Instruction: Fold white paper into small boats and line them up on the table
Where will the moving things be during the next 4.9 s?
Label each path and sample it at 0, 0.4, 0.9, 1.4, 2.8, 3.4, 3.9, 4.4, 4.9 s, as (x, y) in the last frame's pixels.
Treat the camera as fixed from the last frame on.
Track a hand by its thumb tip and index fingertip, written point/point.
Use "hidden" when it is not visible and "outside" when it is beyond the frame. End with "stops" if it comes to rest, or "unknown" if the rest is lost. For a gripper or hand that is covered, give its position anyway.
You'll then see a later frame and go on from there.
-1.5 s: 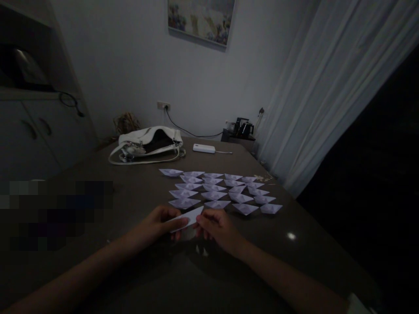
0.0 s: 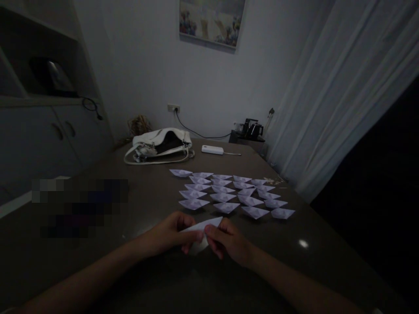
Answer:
white paper boat: (202, 228) (203, 224) (206, 241) (205, 235) (203, 218) (205, 220) (204, 222) (200, 228) (201, 237)
left hand: (205, 235)/(196, 243) (205, 232)/(196, 241) (208, 261)/(205, 264) (206, 246)/(198, 253) (198, 212)/(183, 236) (200, 214)/(185, 242) (202, 225)/(188, 242) (200, 237)/(193, 237) (197, 248)/(192, 239)
right hand: (205, 224)/(213, 248) (209, 216)/(215, 247) (198, 240)/(207, 266) (201, 230)/(211, 250) (216, 204)/(218, 224) (206, 221)/(208, 240) (207, 221)/(209, 246) (204, 227)/(206, 252) (198, 240)/(203, 255)

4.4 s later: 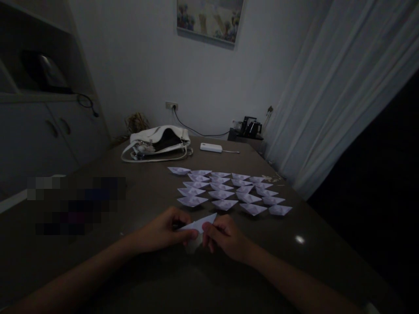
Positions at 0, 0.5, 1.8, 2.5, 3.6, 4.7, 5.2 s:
white paper boat: (198, 225) (200, 233) (201, 232) (200, 226) (201, 234) (199, 226) (196, 224)
left hand: (198, 234)/(191, 233) (196, 245)/(190, 236) (201, 234)/(192, 254) (199, 232)/(192, 243) (200, 237)/(192, 248) (197, 224)/(191, 230) (198, 218)/(196, 226)
right hand: (202, 224)/(204, 249) (196, 237)/(201, 251) (209, 217)/(211, 246) (200, 231)/(203, 246) (211, 215)/(215, 246) (198, 230)/(207, 247) (201, 225)/(198, 234)

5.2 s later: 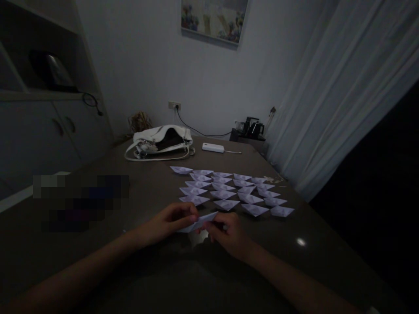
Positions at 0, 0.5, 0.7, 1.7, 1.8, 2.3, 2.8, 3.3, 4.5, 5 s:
left hand: (200, 217)/(197, 225) (201, 226)/(202, 222) (201, 227)/(203, 218) (201, 222)/(201, 211) (201, 222)/(201, 211) (201, 222)/(200, 213) stops
right hand: (203, 225)/(200, 233) (203, 221)/(202, 225) (201, 222)/(200, 220) (199, 224)/(198, 214) (199, 225)/(199, 215) (198, 225)/(200, 214) (198, 226)/(200, 215) (199, 228)/(200, 219) (199, 227)/(198, 221) (201, 223)/(201, 224)

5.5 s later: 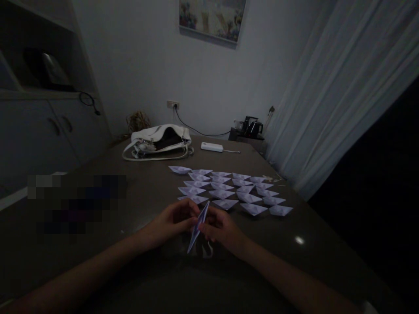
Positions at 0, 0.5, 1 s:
left hand: (202, 220)/(199, 216) (199, 214)/(198, 213) (195, 214)/(192, 214)
right hand: (197, 226)/(198, 221) (203, 221)/(198, 222) (206, 212)/(204, 216)

